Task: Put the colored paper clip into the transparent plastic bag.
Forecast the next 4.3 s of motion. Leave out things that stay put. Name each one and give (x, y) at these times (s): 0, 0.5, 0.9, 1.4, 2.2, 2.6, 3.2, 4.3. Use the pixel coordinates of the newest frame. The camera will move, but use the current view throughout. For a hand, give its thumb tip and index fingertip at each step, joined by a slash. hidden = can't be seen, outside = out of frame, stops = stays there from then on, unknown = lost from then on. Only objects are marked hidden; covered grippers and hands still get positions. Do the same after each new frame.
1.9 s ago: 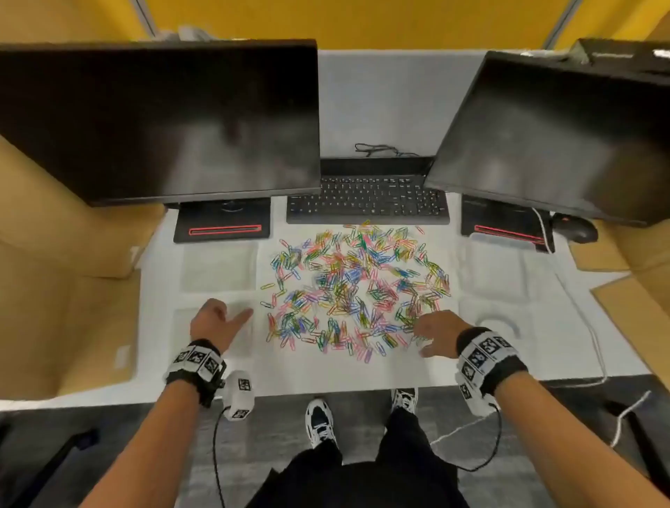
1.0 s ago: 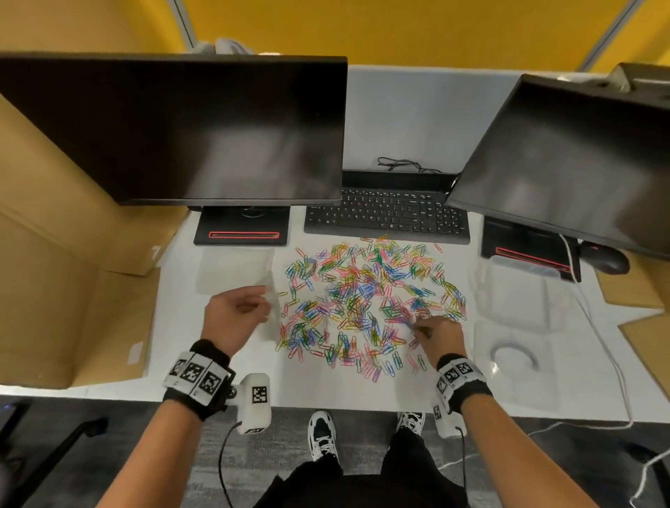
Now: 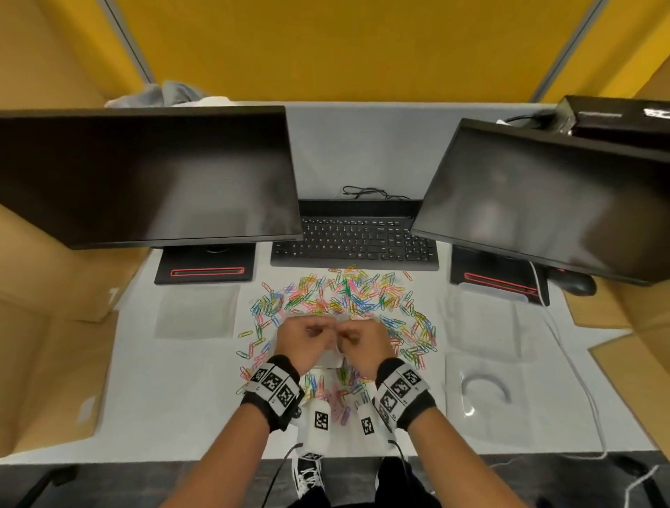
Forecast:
transparent plastic bag: (329, 344) (328, 331) (326, 332) (323, 334) (340, 340) (336, 323) (315, 310) (368, 335)
left hand: (329, 333)/(337, 324) (326, 331)/(327, 320) (325, 330)/(329, 321) (330, 335)/(331, 328) (342, 331)/(346, 324) (328, 322)/(333, 314) (302, 304)/(308, 296) (365, 316)/(372, 312)
right hand: (339, 337)/(329, 333) (399, 340)/(400, 320) (393, 366)/(385, 331) (403, 337)/(402, 328) (353, 333)/(346, 335) (370, 324)/(362, 314) (394, 357)/(375, 336) (377, 325)/(370, 313)

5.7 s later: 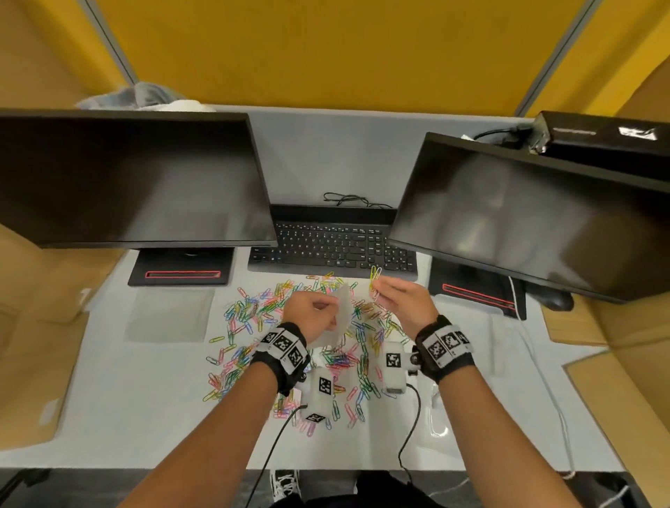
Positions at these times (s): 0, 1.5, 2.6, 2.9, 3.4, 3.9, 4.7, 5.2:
transparent plastic bag: (336, 316) (298, 321) (323, 339) (321, 336) (312, 318) (316, 322) (323, 334) (320, 337)
pinch of yellow and green paper clips: hidden hidden hidden hidden hidden (364, 335) (333, 313) hidden
left hand: (333, 307)/(337, 303) (290, 307)/(294, 303) (325, 311)/(330, 308) (321, 309)/(327, 306) (298, 304)/(304, 299) (307, 310)/(312, 303) (321, 310)/(326, 307) (321, 311)/(324, 307)
right hand: (374, 286)/(374, 279) (356, 325)/(354, 301) (340, 314)/(333, 307) (341, 318)/(323, 317) (376, 333)/(381, 312) (371, 335)/(363, 332) (332, 308)/(328, 305) (337, 315)/(326, 326)

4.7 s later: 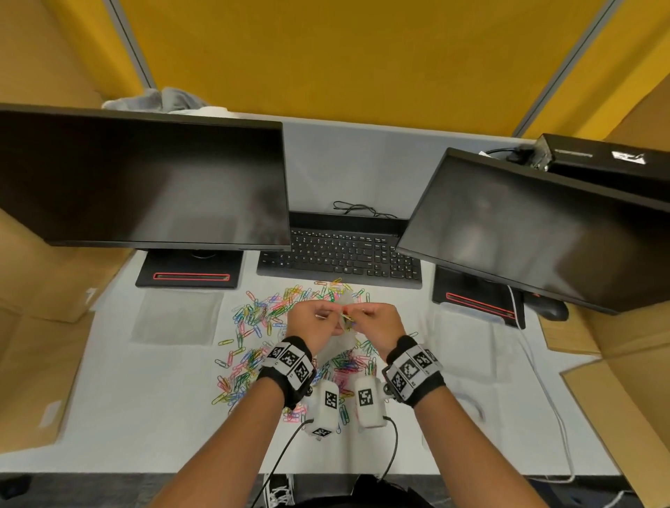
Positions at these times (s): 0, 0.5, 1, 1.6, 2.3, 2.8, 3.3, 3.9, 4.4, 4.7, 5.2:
transparent plastic bag: (337, 337) (335, 340) (325, 327) (319, 330) (329, 345) (333, 349) (320, 334) (316, 338) (331, 340) (331, 350) (328, 348)
pinch of pink and blue paper clips: hidden hidden hidden hidden hidden hidden hidden (366, 346) (347, 326) hidden hidden
left hand: (335, 314)/(340, 311) (336, 315)/(338, 311) (316, 312)/(322, 307) (312, 316)/(315, 310) (329, 319)/(334, 314) (337, 320)/(342, 315) (307, 319)/(310, 313) (308, 323)/(311, 318) (324, 325)/(329, 319) (332, 325)/(336, 320) (325, 319)/(329, 315)
right hand: (346, 312)/(342, 309) (350, 319)/(340, 329) (388, 352)/(391, 330) (363, 361)/(350, 352) (341, 320)/(337, 318) (346, 325)/(337, 325) (388, 340)/(398, 322) (368, 350)/(362, 344) (350, 322)/(346, 314) (337, 330)/(334, 331) (338, 325)/(327, 322)

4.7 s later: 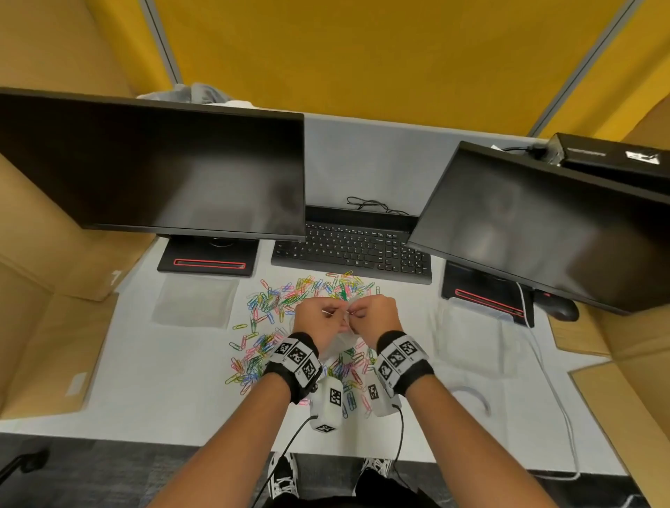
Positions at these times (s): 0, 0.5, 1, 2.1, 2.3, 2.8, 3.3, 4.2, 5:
transparent plastic bag: (341, 335) (339, 333) (332, 321) (345, 329) (342, 333) (331, 314) (327, 315) (330, 325) (314, 315)
left hand: (343, 312)/(347, 308) (336, 306)/(340, 302) (323, 309)/(329, 304) (339, 313)/(345, 310) (342, 312)/(347, 308) (319, 295)/(324, 290) (320, 302)/(322, 295) (327, 306)/(332, 301) (303, 303)/(308, 296)
right hand: (348, 316)/(344, 317) (349, 311)/(339, 308) (372, 414)/(389, 361) (359, 312)/(359, 305) (350, 314)/(345, 313) (391, 357)/(409, 345) (364, 365)/(350, 354) (345, 309)/(338, 305) (335, 377)/(339, 338)

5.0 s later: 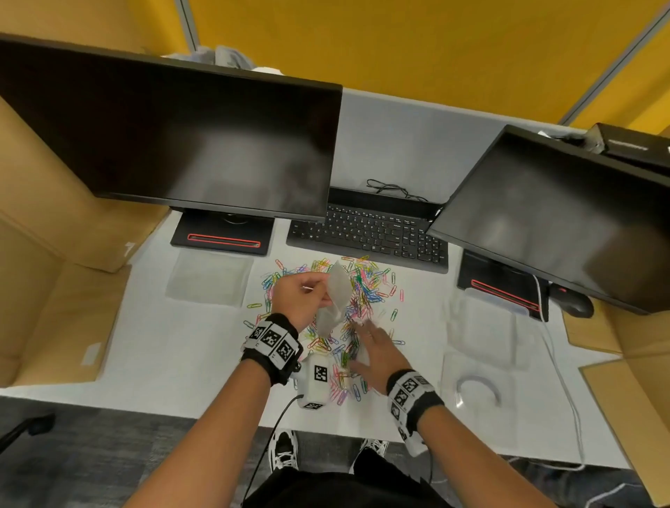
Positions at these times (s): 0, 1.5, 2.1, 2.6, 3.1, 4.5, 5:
transparent plastic bag: (334, 299) (332, 307) (335, 312) (349, 315) (347, 322) (339, 311) (347, 313)
pinch of yellow and green paper clips: hidden hidden hidden hidden hidden (371, 335) (355, 294)
left hand: (324, 285)/(328, 279) (324, 297)/(328, 289) (329, 304)/(332, 297) (343, 310)/(346, 304) (347, 304)/(351, 300) (332, 304)/(337, 296) (340, 300)/(343, 295)
right hand: (350, 360)/(355, 323) (367, 295)/(356, 286) (362, 380)/(350, 362) (394, 326)/(394, 319) (354, 306)/(347, 313) (378, 336)/(375, 331) (354, 302)/(353, 290)

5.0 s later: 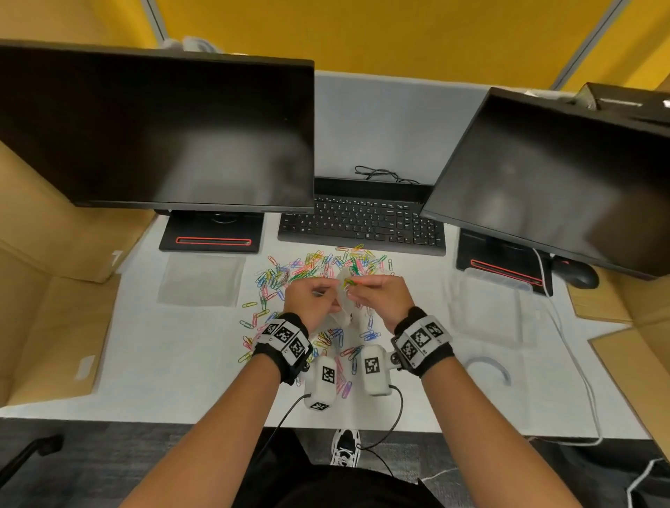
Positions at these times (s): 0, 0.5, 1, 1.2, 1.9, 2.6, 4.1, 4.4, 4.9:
transparent plastic bag: (343, 303) (337, 312) (323, 294) (312, 296) (305, 308) (318, 316) (311, 306) (317, 309) (317, 298)
left hand: (335, 291)/(339, 285) (337, 287)/(341, 283) (307, 277)/(312, 269) (296, 278)/(301, 273) (300, 294)/(303, 286) (316, 292)/(319, 287) (306, 296)/(309, 287) (311, 294)/(317, 289) (301, 280)/(307, 277)
right hand: (349, 291)/(347, 278) (345, 294)/(342, 307) (372, 403)/(381, 342) (347, 370)/(351, 330) (356, 316)/(356, 314) (333, 297)/(317, 301) (348, 327)/(354, 324) (332, 289)/(333, 287) (359, 270)/(353, 263)

